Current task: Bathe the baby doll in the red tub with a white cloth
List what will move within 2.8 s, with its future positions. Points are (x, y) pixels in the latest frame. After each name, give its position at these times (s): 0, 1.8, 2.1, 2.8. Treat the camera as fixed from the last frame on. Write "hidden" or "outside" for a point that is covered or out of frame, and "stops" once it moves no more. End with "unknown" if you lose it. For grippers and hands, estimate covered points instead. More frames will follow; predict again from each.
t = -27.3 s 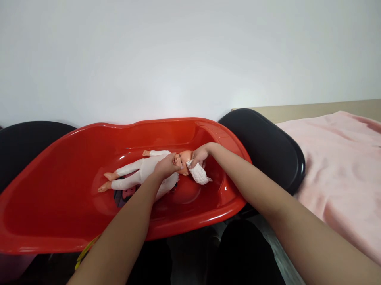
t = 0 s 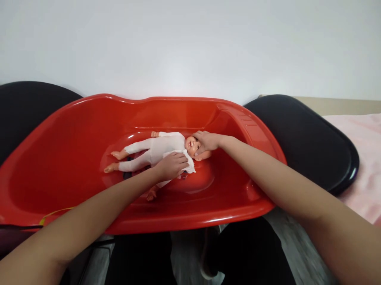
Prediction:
white cloth: (188, 164) hidden hidden (155, 144)

